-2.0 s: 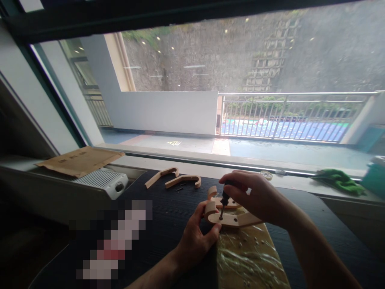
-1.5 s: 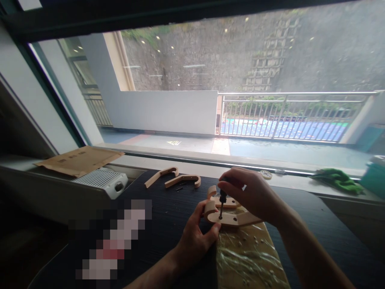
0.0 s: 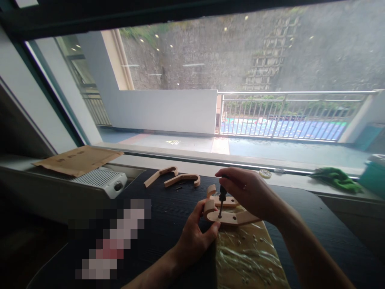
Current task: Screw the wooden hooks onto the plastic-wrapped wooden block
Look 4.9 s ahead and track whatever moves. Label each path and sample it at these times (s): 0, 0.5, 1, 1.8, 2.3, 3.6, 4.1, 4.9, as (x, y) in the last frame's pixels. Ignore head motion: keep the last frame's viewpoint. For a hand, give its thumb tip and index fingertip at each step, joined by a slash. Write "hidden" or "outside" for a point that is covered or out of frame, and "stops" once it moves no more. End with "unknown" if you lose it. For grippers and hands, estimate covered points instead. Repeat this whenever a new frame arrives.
right hand: (223, 182)/(216, 180) (223, 183)/(220, 179) (224, 186)/(221, 184) (223, 185)/(222, 184) (224, 185)/(218, 180) (227, 184)/(217, 178) (224, 187)/(222, 184) (217, 188)/(221, 190)

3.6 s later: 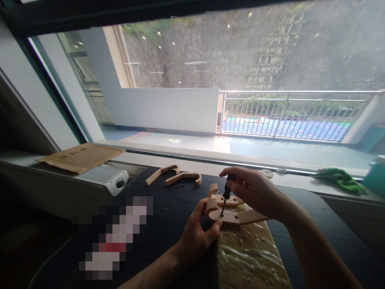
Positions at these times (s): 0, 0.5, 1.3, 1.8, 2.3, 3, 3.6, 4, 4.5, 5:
right hand: (230, 183)/(220, 176) (227, 185)/(225, 183) (220, 187)/(223, 188) (221, 186)/(222, 187) (223, 184)/(224, 186) (226, 190)/(223, 182) (220, 188)/(228, 187) (218, 187)/(228, 187) (223, 191)/(223, 187) (224, 190)/(220, 186)

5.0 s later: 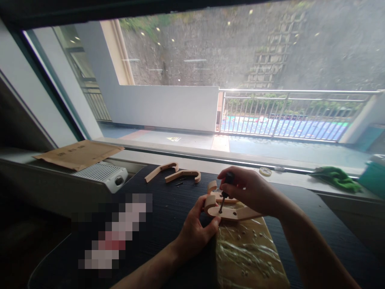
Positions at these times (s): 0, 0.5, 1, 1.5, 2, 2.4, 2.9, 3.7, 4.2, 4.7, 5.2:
left hand: (217, 218)/(217, 203) (218, 218)/(217, 204) (218, 218)/(213, 196) (218, 219)/(215, 200) stops
right hand: (222, 187)/(219, 183) (219, 186)/(219, 181) (220, 184)/(222, 181) (226, 183)/(222, 177) (228, 178)/(221, 176) (225, 175)/(227, 179) (219, 179)/(226, 185) (222, 181)/(228, 187) (221, 181)/(225, 188) (225, 183)/(226, 191) (226, 186)/(225, 193)

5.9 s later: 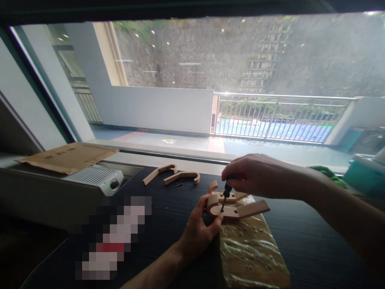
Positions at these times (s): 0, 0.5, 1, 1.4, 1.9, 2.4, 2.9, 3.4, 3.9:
right hand: (231, 182)/(226, 186) (228, 181)/(230, 186) (229, 179)/(231, 186) (232, 183)/(231, 191) (233, 181)/(228, 185) (227, 178)/(230, 186) (224, 187)/(228, 194) (226, 184)/(222, 189) (223, 183)/(226, 187)

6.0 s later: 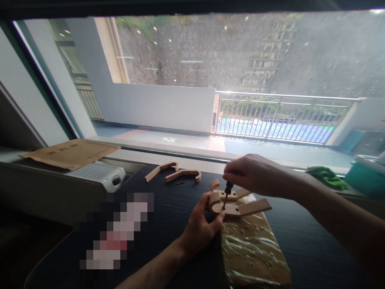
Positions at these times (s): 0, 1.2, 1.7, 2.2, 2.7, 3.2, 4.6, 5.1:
right hand: (227, 177)/(234, 185) (228, 178)/(229, 187) (229, 186)/(226, 190) (227, 182)/(230, 187) (232, 184)/(233, 192) (233, 183)/(230, 187) (231, 183)/(229, 188) (228, 179)/(234, 188)

